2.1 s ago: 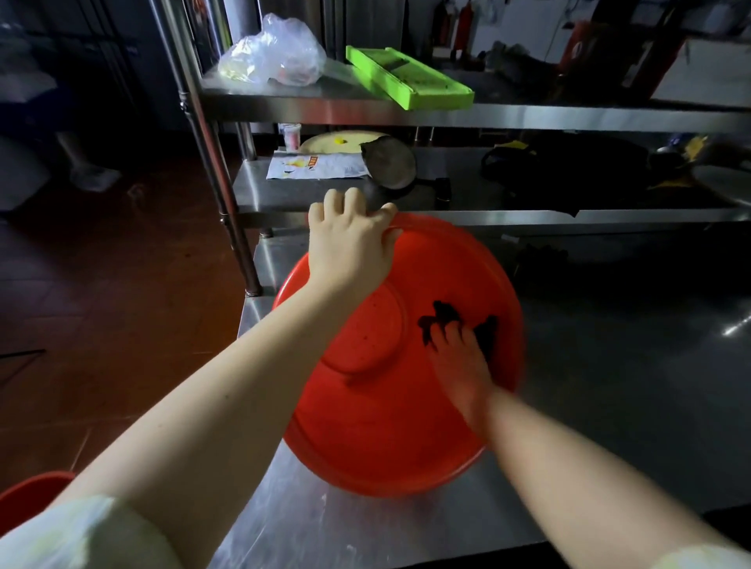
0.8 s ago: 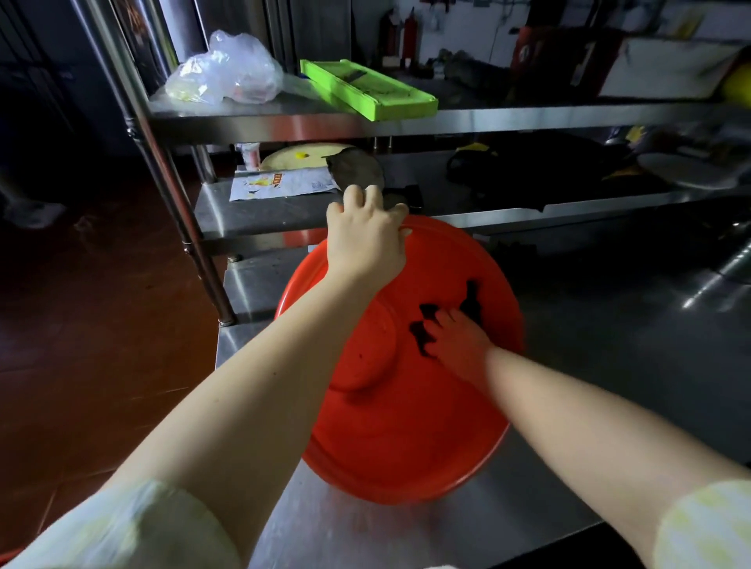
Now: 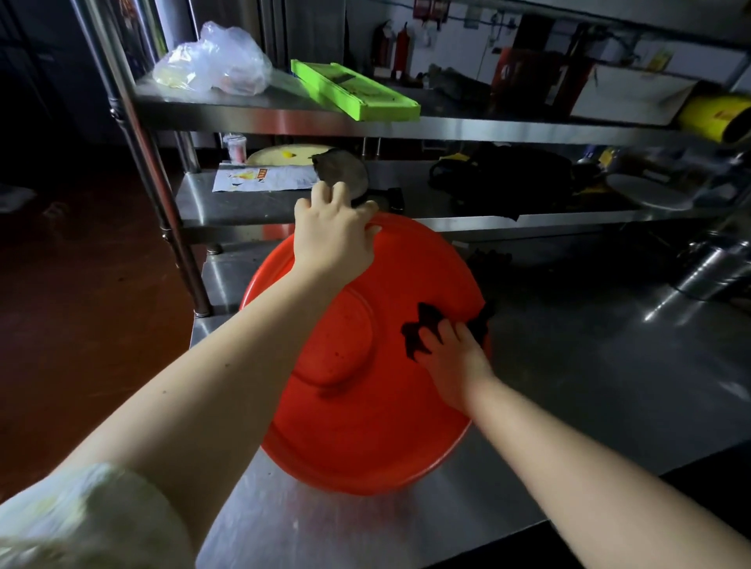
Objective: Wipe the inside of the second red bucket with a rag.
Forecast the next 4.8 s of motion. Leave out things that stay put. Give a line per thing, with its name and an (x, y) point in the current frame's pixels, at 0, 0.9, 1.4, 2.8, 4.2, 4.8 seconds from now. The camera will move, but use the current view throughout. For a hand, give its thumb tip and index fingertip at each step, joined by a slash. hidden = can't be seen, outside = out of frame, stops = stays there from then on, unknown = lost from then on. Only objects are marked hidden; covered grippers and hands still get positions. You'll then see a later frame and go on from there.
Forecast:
red plastic bucket: (364, 352) (376, 338) (355, 374) (367, 376) (339, 382) (345, 379)
black rag: (440, 328) (425, 384) (321, 463) (315, 445) (311, 445) (305, 425)
left hand: (373, 224)/(366, 202) (307, 240)/(309, 206) (333, 246)/(325, 223) (372, 240)/(364, 232) (265, 308)/(277, 263) (263, 311)/(274, 264)
right hand: (432, 363)/(417, 343) (415, 386)/(394, 376) (316, 473)/(291, 451) (292, 437)/(295, 455) (332, 475)/(302, 482) (317, 465)/(288, 460)

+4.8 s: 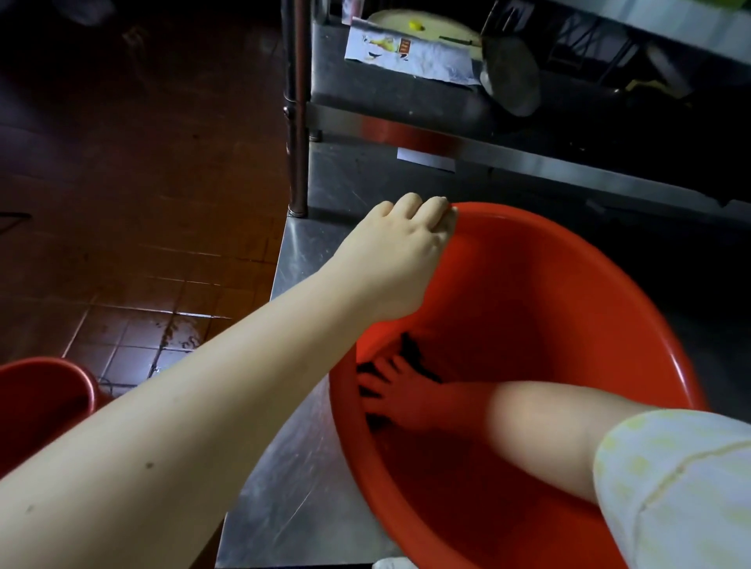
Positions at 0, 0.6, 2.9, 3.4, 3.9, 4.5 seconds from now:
red plastic bucket: (516, 387) (508, 409) (526, 389) (511, 393) (499, 398) (532, 426)
black rag: (394, 375) (450, 385) (395, 447) (461, 423) (468, 404) (582, 333)
left hand: (420, 259)/(448, 198) (412, 272)/(450, 206) (396, 471)/(442, 435) (491, 408)/(466, 380) (480, 390)/(459, 380) (557, 320)/(565, 286)
right hand: (399, 420)/(368, 403) (471, 302)/(459, 267) (681, 364)/(639, 281) (664, 365)/(632, 282) (651, 358)/(638, 277) (603, 314)/(634, 289)

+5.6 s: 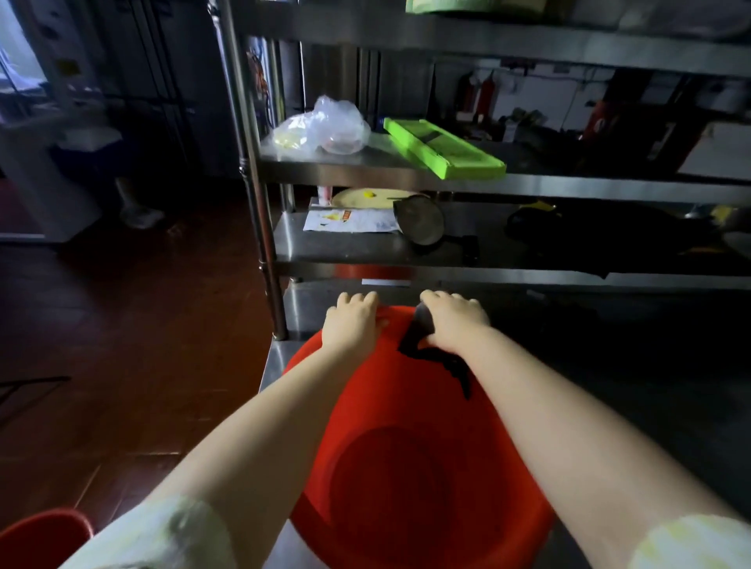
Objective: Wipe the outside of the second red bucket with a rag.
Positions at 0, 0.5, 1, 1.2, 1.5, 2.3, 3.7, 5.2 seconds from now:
red plastic bucket: (411, 446) (413, 462) (420, 454) (408, 452) (425, 432) (371, 434) (465, 485) (390, 358)
black rag: (429, 343) (459, 360) (474, 359) (468, 359) (494, 366) (446, 362) (581, 425) (406, 442)
left hand: (384, 317)/(374, 303) (437, 328)/(444, 305) (412, 322)/(413, 291) (455, 337)/(464, 312) (373, 314)/(369, 298) (429, 320)/(440, 301) (414, 444)/(391, 411) (416, 255)/(408, 259)
right hand: (420, 345)/(424, 298) (447, 351)/(464, 311) (476, 349)/(487, 319) (462, 349)/(476, 318) (481, 357)/(509, 326) (448, 348)/(461, 317) (567, 434)/(588, 350) (387, 453)/(403, 409)

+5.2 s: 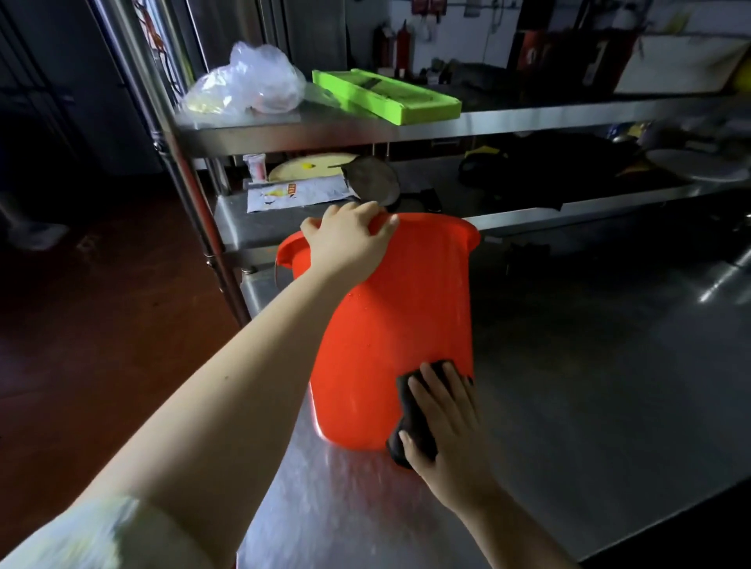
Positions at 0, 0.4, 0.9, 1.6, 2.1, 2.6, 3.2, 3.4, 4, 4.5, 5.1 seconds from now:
red plastic bucket: (387, 328) (384, 343) (365, 336) (350, 335) (384, 355) (378, 354) (358, 358) (358, 373) (337, 361) (327, 363) (376, 384)
black rag: (420, 411) (422, 288) (407, 388) (381, 418) (398, 320) (411, 311) (387, 400) (382, 304) (372, 393) (359, 409) (397, 356)
left hand: (393, 211)/(382, 218) (397, 220)/(387, 227) (348, 208)/(341, 235) (355, 211)/(345, 214) (378, 228)/(367, 231) (384, 215)/(366, 230) (330, 225)/(312, 249) (329, 226)/(303, 260) (329, 232)/(317, 239) (298, 230)/(281, 241) (384, 249)/(368, 247)
right hand: (403, 426)/(411, 378) (415, 264)/(441, 237) (389, 399)/(390, 362) (366, 440)/(364, 408) (386, 332)/(390, 296) (398, 305)/(411, 273) (373, 406)/(373, 368) (374, 303)/(380, 267) (356, 407)/(353, 367) (346, 424)/(342, 388) (382, 365)/(388, 327)

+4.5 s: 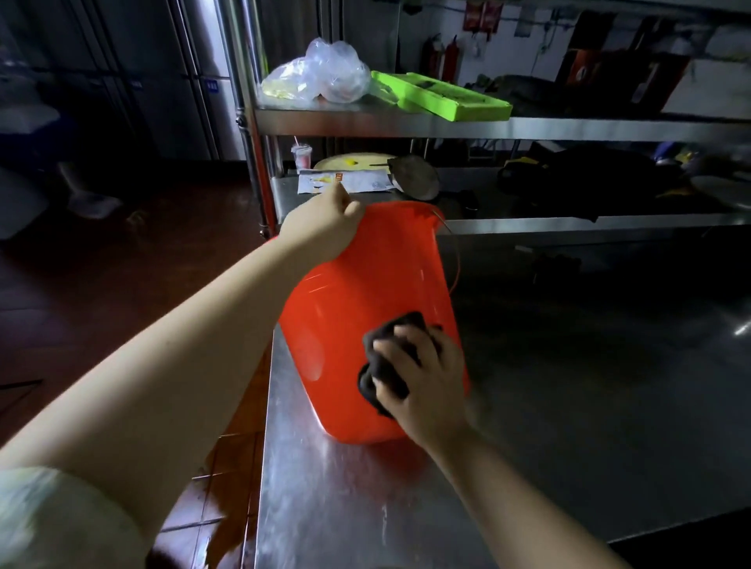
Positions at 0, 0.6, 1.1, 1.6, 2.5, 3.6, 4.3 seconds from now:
red plastic bucket: (368, 319) (412, 340) (408, 329) (387, 318) (436, 337) (462, 336) (512, 344)
black rag: (393, 361) (434, 317) (431, 290) (419, 400) (461, 406) (497, 293) (542, 293)
left hand: (359, 197)/(342, 207) (433, 220)/(418, 218) (440, 208)/(421, 213) (389, 202)/(370, 211) (479, 238)/(450, 222) (493, 223)/(440, 226) (520, 216)/(475, 232)
right hand: (380, 374)/(381, 340) (419, 323)/(428, 290) (420, 289)/(430, 259) (398, 410)/(401, 377) (441, 417)/(443, 381) (489, 283)/(494, 258) (536, 289)/(538, 258)

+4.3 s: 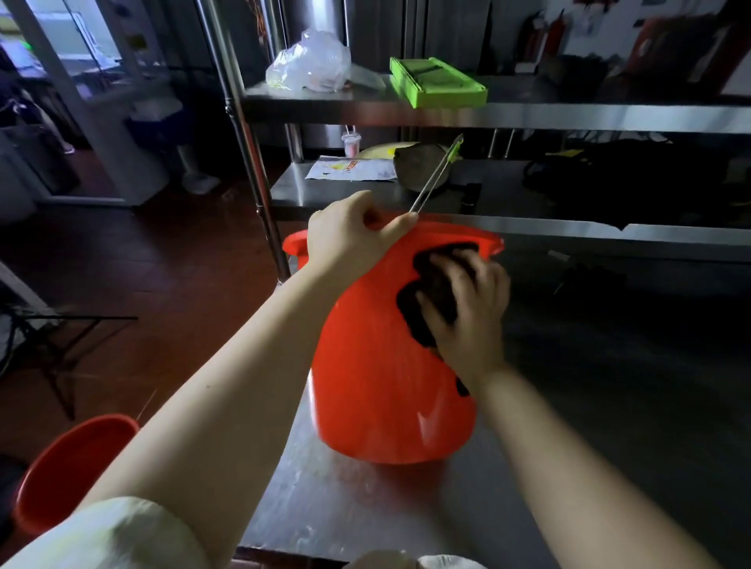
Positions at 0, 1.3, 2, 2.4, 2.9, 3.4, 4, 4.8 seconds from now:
red plastic bucket: (392, 340) (380, 321) (356, 323) (406, 340) (412, 338) (393, 345) (404, 344) (393, 345)
black rag: (433, 293) (428, 375) (407, 375) (436, 285) (433, 408) (408, 368) (415, 316) (418, 301)
left hand: (413, 210)/(374, 223) (369, 191)/(331, 200) (331, 200)/(340, 200) (403, 224)/(393, 221) (423, 211)/(413, 213) (379, 217)/(371, 224) (385, 211)/(381, 219) (404, 204)/(393, 202)
right hand: (423, 288)/(437, 256) (413, 385)/(416, 354) (395, 386)/(393, 352) (423, 281)/(431, 249) (417, 421)/(416, 388) (391, 382)/(395, 345) (401, 321)/(407, 285) (406, 302)/(413, 271)

